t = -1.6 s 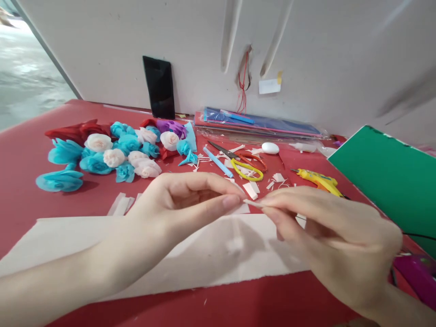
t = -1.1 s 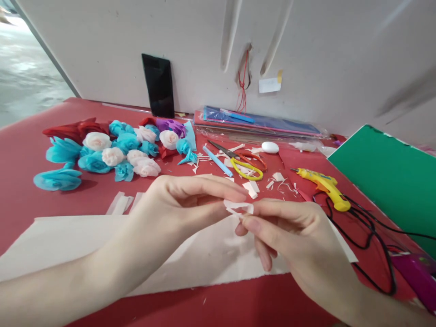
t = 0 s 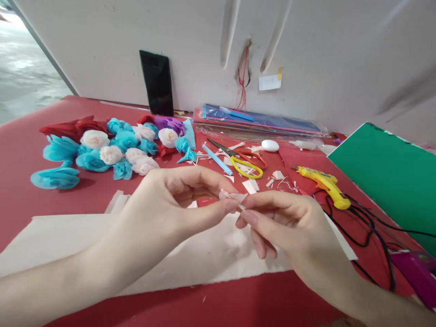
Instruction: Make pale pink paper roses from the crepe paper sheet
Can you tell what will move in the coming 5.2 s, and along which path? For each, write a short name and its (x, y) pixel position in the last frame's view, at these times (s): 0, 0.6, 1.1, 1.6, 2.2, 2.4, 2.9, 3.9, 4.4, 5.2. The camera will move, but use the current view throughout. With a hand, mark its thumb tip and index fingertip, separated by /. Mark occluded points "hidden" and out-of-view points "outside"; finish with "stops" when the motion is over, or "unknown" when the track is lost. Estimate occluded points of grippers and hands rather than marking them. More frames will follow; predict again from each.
pale pink paper bud on a thin wire stem: (234, 200) (235, 200) (235, 199) (235, 201) (232, 202) (231, 198) (233, 197) (228, 209) (230, 207) (231, 205)
left hand: (237, 200)/(237, 206) (238, 200)/(240, 202) (237, 200)/(246, 199) (236, 200)/(247, 198) (231, 200)/(240, 197) (232, 196)/(233, 192) (235, 196)/(238, 193) (222, 204)/(229, 216) (229, 208)/(235, 216) (235, 206)/(228, 218)
right hand: (235, 216)/(233, 211) (239, 215)/(242, 213) (235, 216)/(241, 216) (235, 213)/(239, 213) (237, 214)/(233, 226) (237, 209)/(233, 222) (234, 210)/(232, 218) (232, 215)/(232, 237) (235, 218)/(232, 238) (233, 222)/(232, 221)

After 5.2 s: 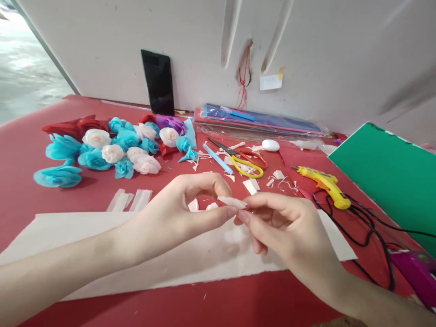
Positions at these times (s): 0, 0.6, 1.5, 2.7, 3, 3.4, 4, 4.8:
pale pink paper bud on a thin wire stem: (232, 203) (232, 202) (239, 210) (232, 203) (231, 203) (232, 206) (234, 212) (234, 206)
left hand: (236, 204)/(229, 215) (232, 201)/(231, 214) (227, 204)/(236, 218) (231, 204)/(237, 215) (235, 205)/(237, 220) (231, 207)/(242, 217) (231, 210)/(244, 222) (236, 207)/(239, 218)
right hand: (234, 220)/(233, 219) (232, 223)/(233, 216) (236, 215)/(242, 228) (234, 218)/(234, 222) (239, 217)/(236, 224) (241, 220)/(237, 230) (241, 219)/(248, 233) (246, 218)/(244, 234)

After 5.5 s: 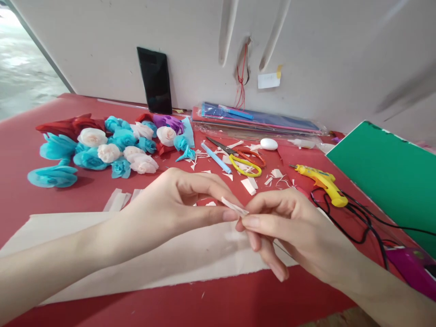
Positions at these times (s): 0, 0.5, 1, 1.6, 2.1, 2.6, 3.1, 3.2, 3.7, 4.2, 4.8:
pale pink paper bud on a thin wire stem: (235, 208) (232, 206) (231, 205) (231, 206) (229, 209) (227, 206) (224, 203) (224, 203) (228, 200) (230, 194) (232, 194)
left hand: (238, 212)/(244, 222) (238, 211)/(241, 224) (241, 210)/(238, 222) (239, 209)/(236, 223) (241, 209)/(230, 223) (238, 204)/(228, 222) (234, 202)/(221, 220) (234, 202)/(220, 218) (212, 175)/(206, 186) (212, 199)/(216, 212) (211, 200)/(211, 216)
right hand: (239, 221)/(245, 241) (234, 226)/(233, 239) (244, 223)/(245, 247) (235, 224)/(237, 254) (244, 224)/(238, 239) (237, 214)/(231, 241) (239, 216)/(236, 232) (240, 217)/(236, 231) (238, 210)/(233, 224) (228, 194)/(231, 211) (232, 200)/(232, 211)

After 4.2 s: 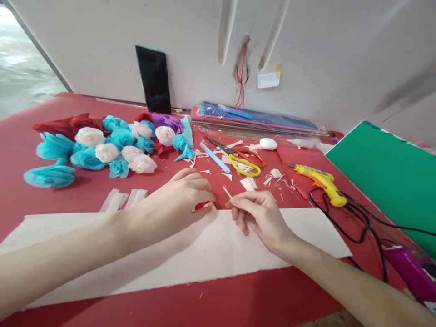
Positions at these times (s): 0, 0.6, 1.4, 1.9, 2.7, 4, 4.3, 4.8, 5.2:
pale pink paper bud on a thin wire stem: (228, 193) (230, 194) (230, 193) (233, 190) (236, 199) (239, 207) (239, 211) hidden hidden
pale pink crepe paper petal: (210, 206) (211, 207) (212, 206) (213, 197) (233, 198) stops
left hand: (210, 199)/(214, 212) (209, 200)/(209, 216) (206, 198)/(216, 207) (214, 192)/(210, 191) (233, 198)/(241, 193) (233, 205)/(235, 216) (234, 201)/(230, 213) (234, 204)/(229, 216) (237, 205)/(241, 216)
right hand: (226, 194)/(229, 211) (230, 200)/(230, 211) (233, 201)/(228, 210) (235, 197)/(232, 210) (236, 209)/(224, 216) (235, 208)/(233, 209) (228, 219)/(231, 214) (233, 214)/(233, 218) (236, 210)/(236, 218)

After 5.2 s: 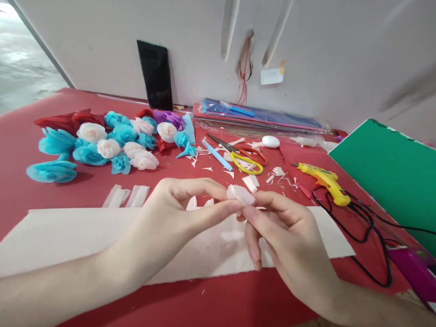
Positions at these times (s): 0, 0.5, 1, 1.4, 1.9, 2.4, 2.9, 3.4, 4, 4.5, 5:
pale pink crepe paper petal: (240, 194) (248, 196) (240, 205) (242, 203) (242, 204) (240, 203) (239, 207) (241, 207) (238, 208) (235, 209) (234, 210)
left hand: (242, 201)/(247, 213) (227, 187)/(239, 187) (236, 210)/(245, 219) (236, 204)/(244, 213) (238, 203)/(246, 212) (235, 205)/(236, 211) (233, 209)/(235, 216) (236, 211)/(241, 200) (233, 209)/(246, 196) (234, 209)/(244, 195) (225, 213)/(240, 198)
right hand: (241, 206)/(242, 214) (247, 202)/(247, 214) (241, 212)/(241, 225) (241, 211)/(240, 225) (240, 214)/(235, 224) (234, 224)/(237, 218) (226, 234)/(236, 222) (232, 224)/(242, 224) (227, 233)/(246, 232) (228, 230)/(245, 229) (239, 221)/(242, 231)

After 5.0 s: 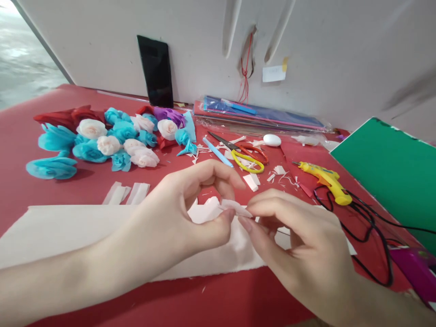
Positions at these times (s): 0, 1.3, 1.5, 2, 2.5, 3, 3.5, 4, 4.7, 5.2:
pale pink paper bud on a thin wire stem: hidden hidden hidden hidden hidden (253, 229) (243, 226) (240, 230) (247, 218) (247, 219)
pale pink crepe paper petal: (236, 208) (243, 211) (242, 210) (241, 212) (242, 215) (242, 217) (237, 223) (233, 226) (243, 215) (243, 216)
left hand: (227, 211)/(243, 195) (238, 208)/(247, 198) (238, 206)/(245, 197) (240, 204)/(247, 194) (242, 213)/(250, 197) (246, 219)/(250, 205) (245, 224)/(256, 208) (241, 228)/(258, 211) (237, 204)/(259, 200) (243, 204)/(254, 194)
right hand: (241, 219)/(245, 229) (246, 222)/(249, 237) (243, 220)/(247, 233) (248, 220)/(242, 226) (247, 224)/(246, 243) (246, 226)/(243, 228) (259, 221)/(243, 228) (260, 222)/(240, 232) (251, 225)/(242, 232) (252, 227)/(240, 227)

